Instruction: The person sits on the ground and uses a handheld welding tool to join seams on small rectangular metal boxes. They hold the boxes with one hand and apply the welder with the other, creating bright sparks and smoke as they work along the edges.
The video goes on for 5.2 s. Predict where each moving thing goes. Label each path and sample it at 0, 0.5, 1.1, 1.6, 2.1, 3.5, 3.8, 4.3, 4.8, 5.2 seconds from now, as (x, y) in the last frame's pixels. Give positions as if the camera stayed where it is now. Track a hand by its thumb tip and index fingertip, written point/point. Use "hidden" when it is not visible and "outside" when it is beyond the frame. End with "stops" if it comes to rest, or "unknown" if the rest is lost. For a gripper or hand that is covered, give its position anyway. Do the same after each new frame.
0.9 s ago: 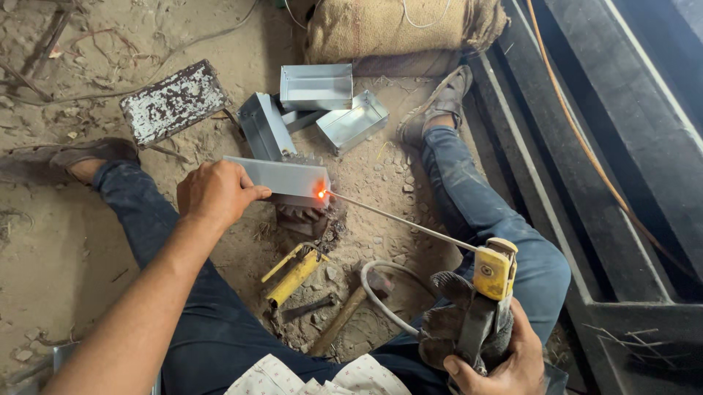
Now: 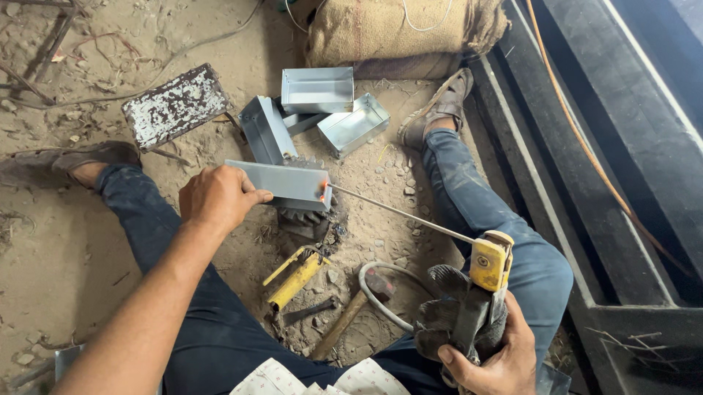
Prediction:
rectangular sheet metal box: (279, 184) (280, 184) (280, 186) (282, 188) hidden (284, 193) (280, 188) (303, 186) stops
yellow welding electrode holder with rod and glove padding: (477, 298) (475, 301) (479, 295) (476, 292) (476, 295) (482, 288) (484, 294) (489, 292) (489, 293) (485, 282)
left hand: (270, 199)/(252, 199) (271, 199)/(253, 198) (271, 198)/(252, 198) (271, 201)/(253, 201) (273, 202)/(253, 202) (262, 188)/(262, 190) (271, 172)/(275, 173) (308, 167)/(309, 160) (288, 196)/(287, 158) (292, 199)/(288, 160)
right hand: (448, 351)/(470, 283) (445, 351)/(468, 280) (440, 338)/(476, 273) (440, 336)/(472, 275) (443, 341)/(469, 274) (445, 328)/(479, 272) (444, 328)/(478, 274) (446, 322)/(479, 278) (447, 329)/(484, 277) (452, 328)/(484, 266)

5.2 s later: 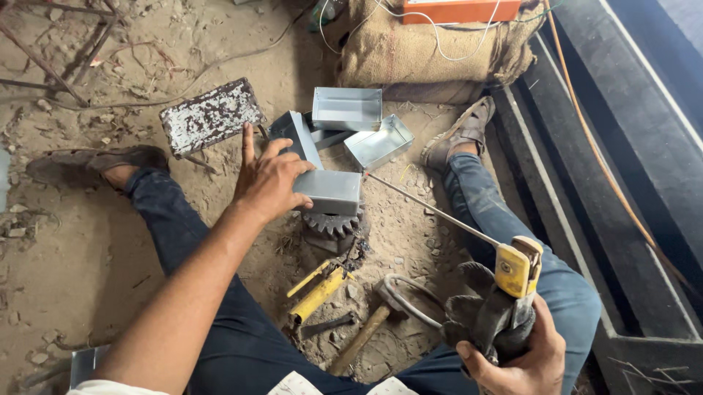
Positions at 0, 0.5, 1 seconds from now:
right hand: (467, 347)/(499, 287) (451, 341)/(490, 280) (452, 340)/(487, 278)

